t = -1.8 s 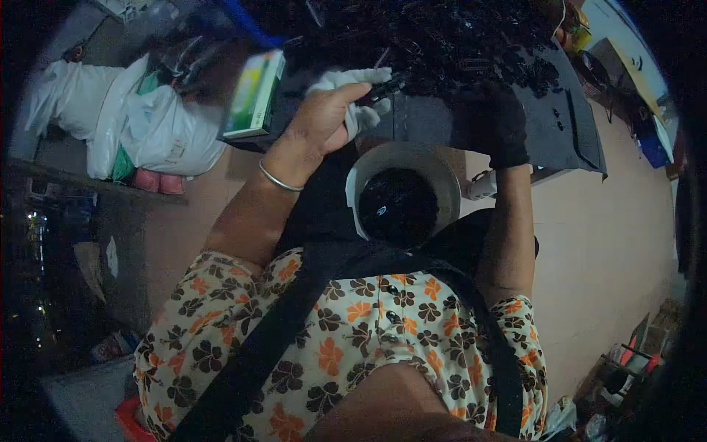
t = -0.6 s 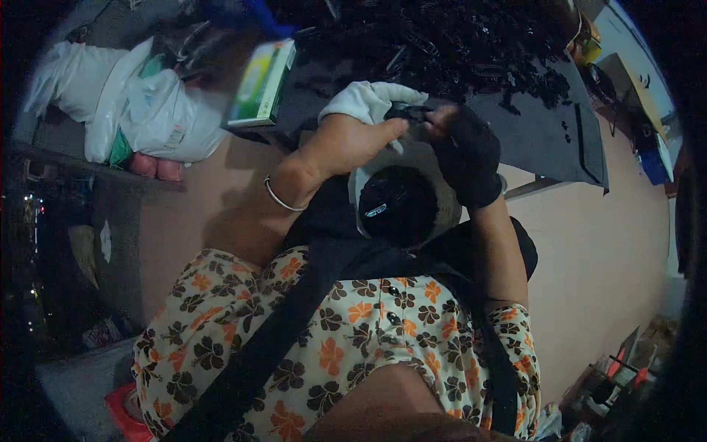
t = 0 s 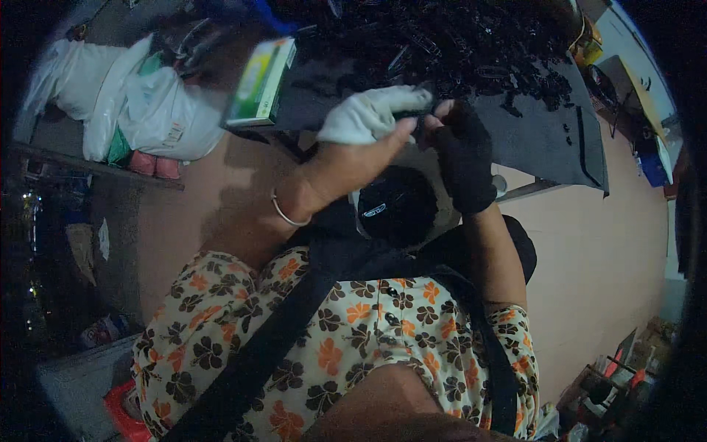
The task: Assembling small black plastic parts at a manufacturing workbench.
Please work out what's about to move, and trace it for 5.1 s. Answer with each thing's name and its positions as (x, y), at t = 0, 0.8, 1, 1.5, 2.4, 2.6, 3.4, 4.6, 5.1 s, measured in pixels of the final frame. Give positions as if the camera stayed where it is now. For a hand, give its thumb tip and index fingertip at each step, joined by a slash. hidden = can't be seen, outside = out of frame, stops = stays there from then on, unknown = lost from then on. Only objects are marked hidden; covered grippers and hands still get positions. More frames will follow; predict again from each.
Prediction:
black plastic clip: (418, 109) (398, 137) (406, 146) hidden hidden hidden hidden hidden hidden
black plastic clip: hidden hidden hidden (380, 81) (404, 114) (399, 118) (411, 115) hidden hidden
black plastic clip: hidden hidden hidden hidden hidden hidden hidden (396, 64) (441, 97)
left hand: (406, 121)/(418, 96) (381, 147)/(391, 134) (393, 156)/(401, 132) (376, 93)/(371, 76) (401, 121)/(404, 102) (396, 128)/(398, 109) (404, 146)/(413, 122) (378, 66)/(385, 55) (425, 118)/(439, 103)
right hand: (433, 121)/(434, 111) (405, 142)/(413, 124) (412, 159)/(415, 140) (471, 109)/(476, 88) (433, 126)/(432, 122) (428, 135)/(425, 131) (409, 137)/(408, 128) (464, 113)/(468, 97) (440, 113)/(439, 116)

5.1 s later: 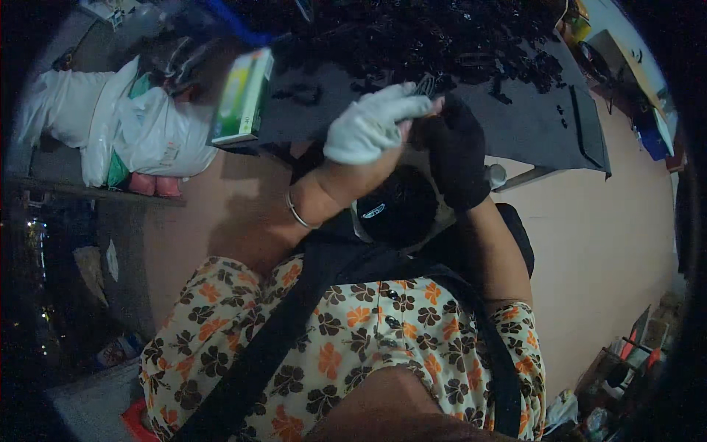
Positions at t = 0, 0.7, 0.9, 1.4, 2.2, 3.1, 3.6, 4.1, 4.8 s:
black plastic clip: (423, 93) (417, 125) hidden hidden hidden hidden hidden hidden hidden
black plastic clip: hidden hidden hidden hidden (437, 94) (422, 103) (382, 84) (404, 106) (423, 107)
left hand: (407, 118)/(421, 99) (409, 130)/(414, 111) (439, 96)/(454, 80) (451, 53)/(462, 47) (445, 90)/(454, 92) (428, 103)/(430, 89) (382, 91)/(386, 70) (398, 116)/(410, 92) (410, 124)/(426, 95)
right hand: (424, 110)/(424, 112) (423, 135)/(431, 122) (465, 126)/(474, 111) (494, 101)/(500, 96) (459, 106)/(458, 96) (431, 121)/(435, 106) (456, 123)/(462, 106) (439, 124)/(439, 104) (427, 116)/(425, 115)

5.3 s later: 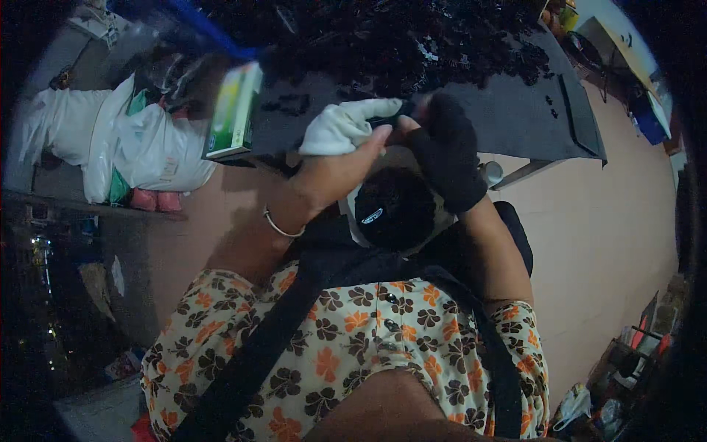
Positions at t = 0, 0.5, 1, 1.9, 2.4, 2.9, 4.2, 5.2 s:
left hand: (387, 134)/(393, 105) (375, 109)/(387, 86) (369, 54)/(386, 37) (385, 84)/(410, 90) (390, 114)/(402, 95) (405, 138)/(413, 104) (367, 51)/(374, 41) (384, 109)/(381, 99)
right hand: (401, 120)/(406, 113) (427, 129)/(428, 117) (475, 85)/(482, 71) (428, 121)/(422, 112) (423, 123)/(422, 111) (414, 114)/(406, 116) (446, 90)/(452, 79) (431, 100)/(426, 90)

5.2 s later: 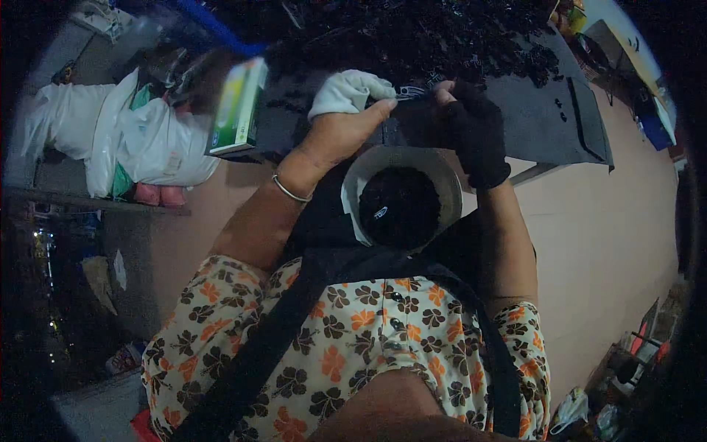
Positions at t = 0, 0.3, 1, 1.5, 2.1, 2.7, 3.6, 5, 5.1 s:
black plastic clip: (402, 94) (388, 97) (398, 101) (407, 86) (396, 106) (395, 101) (399, 140) hidden hidden
left hand: (391, 107)/(388, 97) (386, 104)/(393, 82) (393, 114)/(397, 96) (389, 107)/(395, 90) (390, 120)/(403, 94) (385, 121)/(394, 91) (384, 147)/(389, 133) (335, 75)/(331, 63) (336, 77)/(332, 64)
right hand: (439, 99)/(434, 88) (422, 113)/(422, 98) (426, 109)/(430, 105) (424, 113)/(429, 113) (422, 140)/(418, 118) (418, 151)/(415, 135) (403, 149)/(407, 125) (463, 110)/(462, 87) (463, 110)/(462, 86)

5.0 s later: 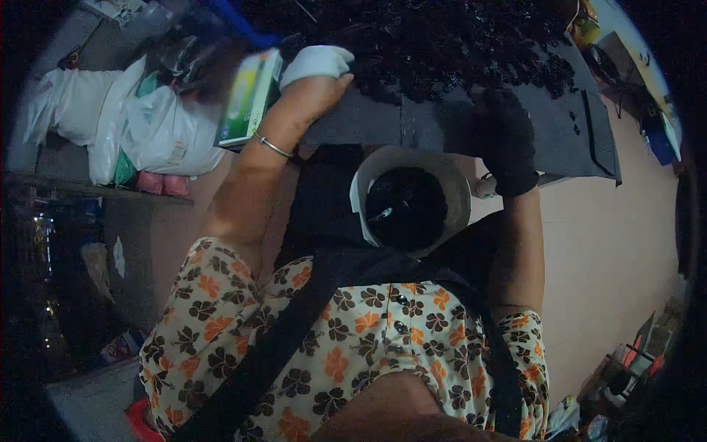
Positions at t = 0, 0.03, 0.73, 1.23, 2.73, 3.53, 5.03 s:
black plastic clip: hidden hidden (406, 114) (403, 103) (409, 125) (408, 134) hidden
left hand: (353, 72)/(349, 59) (354, 74)/(350, 61) (399, 123)/(405, 98) (399, 115)/(406, 93) (404, 128)/(411, 115) (400, 132)/(408, 119) (394, 94)/(393, 71)
right hand: (479, 117)/(481, 94) (480, 117)/(481, 93) (435, 116)/(422, 108) (443, 113)/(432, 104) (431, 138)/(435, 117) (435, 148)/(433, 132) (461, 114)/(457, 101)

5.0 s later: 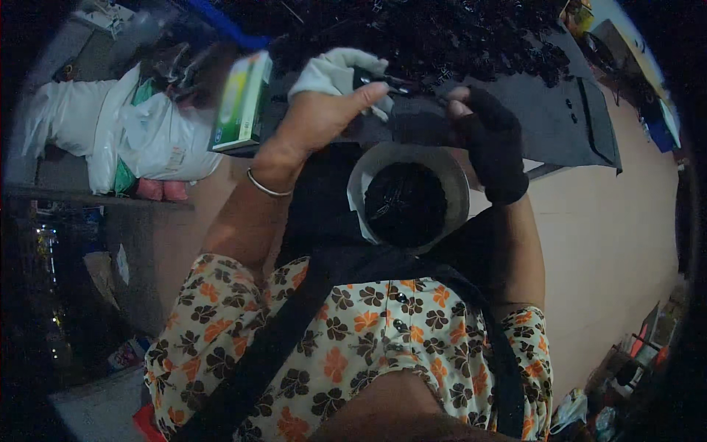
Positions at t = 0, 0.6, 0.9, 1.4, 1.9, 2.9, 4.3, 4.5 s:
black plastic clip: (387, 84) (414, 109) (413, 110) (411, 112) (399, 118) (408, 140) hidden hidden
left hand: (382, 89)/(381, 66) (409, 121)/(421, 95) (410, 125)/(424, 97) (420, 123)/(421, 101) (401, 129)/(403, 110) (399, 150)/(402, 120) (412, 105)/(424, 83) (409, 108)/(416, 82)
right hand: (452, 106)/(448, 93) (442, 102)/(432, 113) (446, 101)/(437, 115) (437, 106)/(429, 111) (420, 127)/(418, 117) (417, 155)/(421, 135) (441, 113)/(440, 98) (440, 117)/(436, 102)

